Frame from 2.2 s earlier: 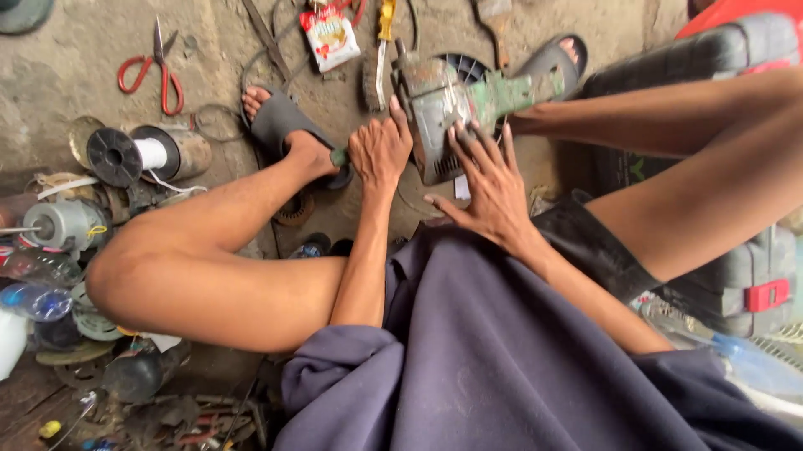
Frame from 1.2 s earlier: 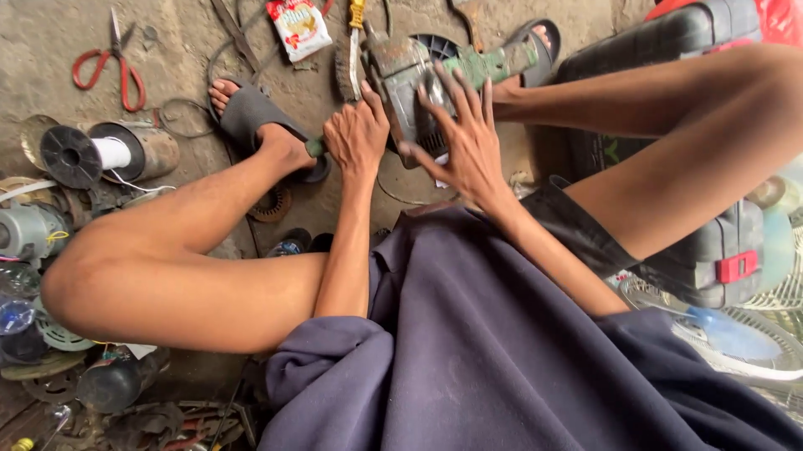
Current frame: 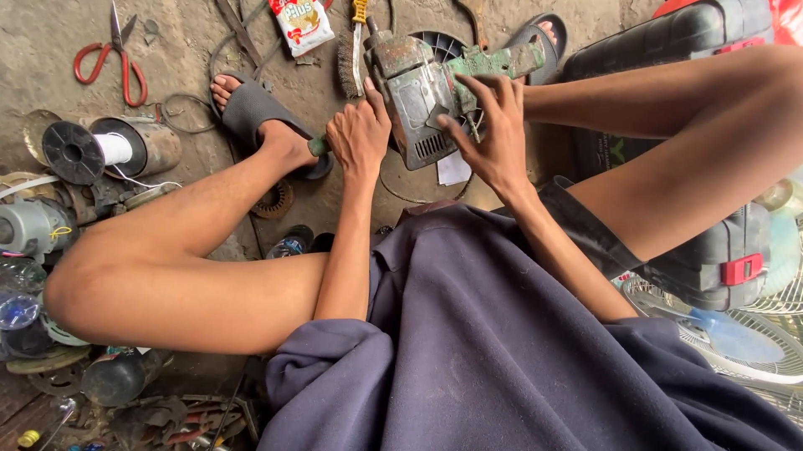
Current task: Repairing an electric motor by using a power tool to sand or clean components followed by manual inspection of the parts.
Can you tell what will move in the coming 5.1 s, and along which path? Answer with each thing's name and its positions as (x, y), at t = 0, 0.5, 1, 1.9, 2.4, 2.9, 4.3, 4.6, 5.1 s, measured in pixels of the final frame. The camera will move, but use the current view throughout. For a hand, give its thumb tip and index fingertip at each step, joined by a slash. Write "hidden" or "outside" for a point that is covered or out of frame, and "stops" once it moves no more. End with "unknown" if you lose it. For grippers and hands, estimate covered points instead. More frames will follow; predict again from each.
small dark piece of sandpaper: hidden (451, 123) (460, 125) (610, 4) (785, 123) (763, 99) outside outside outside
left hand: (372, 85)/(366, 125) (369, 84)/(365, 128) (400, 104)/(371, 125) (390, 99)/(370, 106) (392, 91)/(375, 114) (393, 92)/(375, 119) outside outside (458, 8)/outside
right hand: (440, 118)/(458, 78) (432, 140)/(450, 132) (436, 132)/(452, 131) (623, 1)/outside (793, 83)/(742, 78) outside/(759, 52) outside (476, 4)/outside (472, 5)/(474, 5)

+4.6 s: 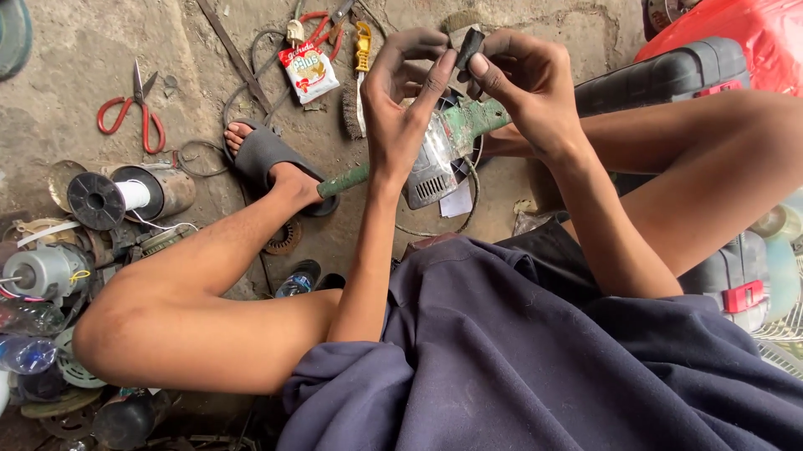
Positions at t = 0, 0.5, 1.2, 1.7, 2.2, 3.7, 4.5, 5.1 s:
small dark piece of sandpaper: (468, 49) (467, 64) (466, 59) (467, 51) (463, 57) (454, 69) stops
left hand: (452, 67)/(446, 46) (457, 79)/(457, 71) (455, 82)/(453, 74) (456, 77)/(453, 65) (451, 77)/(450, 67) (457, 81)/(451, 85) (456, 82)/(444, 70) (454, 80)/(448, 71)
right hand: (473, 72)/(471, 65) (469, 73)/(471, 72) (466, 77)/(465, 73) (465, 74)/(473, 61) (473, 69)/(476, 29) (467, 61)/(469, 59) stops

